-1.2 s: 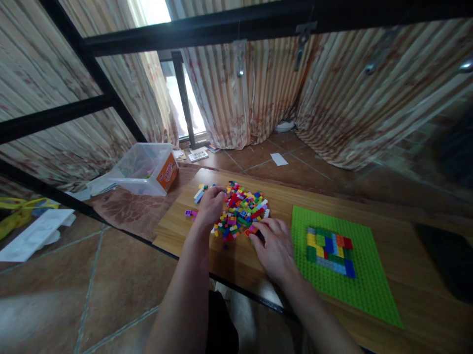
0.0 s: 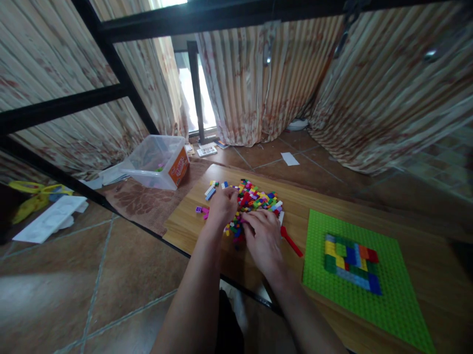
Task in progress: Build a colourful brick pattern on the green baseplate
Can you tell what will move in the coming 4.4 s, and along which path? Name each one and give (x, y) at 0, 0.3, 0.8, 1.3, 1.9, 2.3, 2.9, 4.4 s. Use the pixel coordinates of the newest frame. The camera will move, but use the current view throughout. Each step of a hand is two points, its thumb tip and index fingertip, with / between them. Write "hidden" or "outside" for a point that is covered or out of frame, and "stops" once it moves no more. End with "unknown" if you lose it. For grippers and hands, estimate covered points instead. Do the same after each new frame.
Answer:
left hand: (236, 193)/(240, 199) (243, 198)/(241, 195) (244, 200)/(244, 197) (244, 205)/(248, 204) (255, 204)/(256, 206) (254, 198)/(256, 202) (266, 205)/(275, 202) (255, 208)/(258, 207)
right hand: (244, 222)/(239, 219) (258, 218)/(255, 213) (260, 224)/(258, 220) (260, 228)/(258, 219) (272, 224)/(270, 218) (276, 219)/(274, 211) (271, 204)/(268, 198) (261, 211)/(260, 206)

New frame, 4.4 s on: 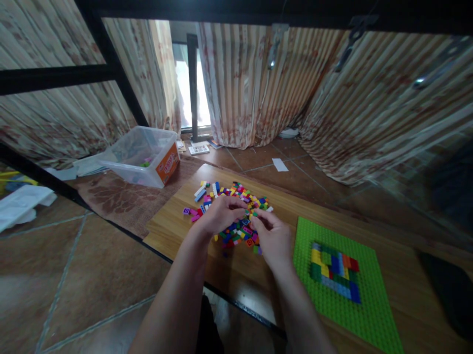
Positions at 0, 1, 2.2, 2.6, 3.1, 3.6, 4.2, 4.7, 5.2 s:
lime green brick: hidden hidden (263, 211) (261, 213) (263, 212) (361, 240) (371, 277) (362, 271) (356, 270)
left hand: (246, 214)/(250, 212) (245, 209)/(249, 211) (258, 208)/(256, 218) (241, 204)/(235, 216) (241, 206)/(236, 214) (256, 204)/(254, 205) (329, 250)/(334, 244) (330, 253)/(333, 247) (342, 258)/(331, 244)
right hand: (252, 216)/(251, 211) (266, 223)/(261, 214) (268, 213)/(261, 212) (264, 215)/(259, 213) (267, 215)/(261, 212) (366, 239)/(356, 229) (371, 276)/(365, 271) (363, 270)/(355, 266) (364, 265)/(356, 264)

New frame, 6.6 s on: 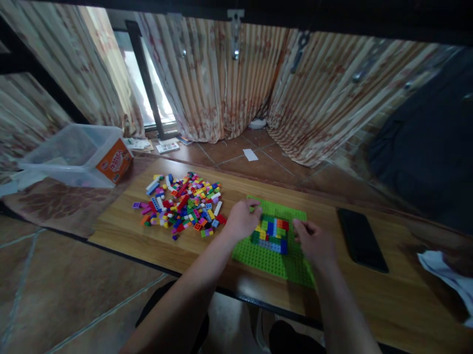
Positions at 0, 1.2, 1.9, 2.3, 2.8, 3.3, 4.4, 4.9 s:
small red brick: hidden (226, 220) (229, 211) (255, 215) (260, 215) stops
left hand: (260, 209)/(263, 207) (210, 188)/(215, 188) (215, 190)/(220, 188) (248, 211)/(257, 208) (255, 218)/(261, 220) (255, 218)/(259, 222) (253, 218)/(260, 214) (254, 218)/(260, 219)
right hand: (293, 218)/(291, 228) (227, 224)/(227, 215) (229, 214)/(227, 210) (258, 219)/(252, 213) (271, 217)/(262, 208) (265, 217)/(260, 213) stops

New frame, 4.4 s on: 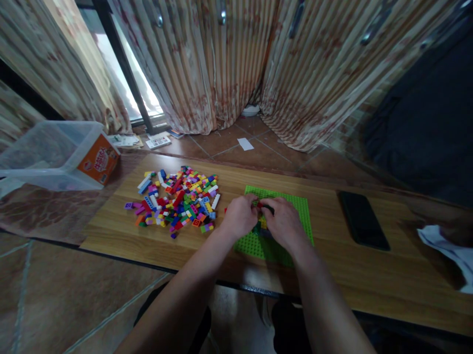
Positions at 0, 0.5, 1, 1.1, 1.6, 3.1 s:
right hand: (264, 207)/(258, 204) (264, 207)/(259, 203) (287, 199)/(276, 195) (296, 198)/(285, 193) (288, 202)/(281, 200) (289, 218)/(279, 207)

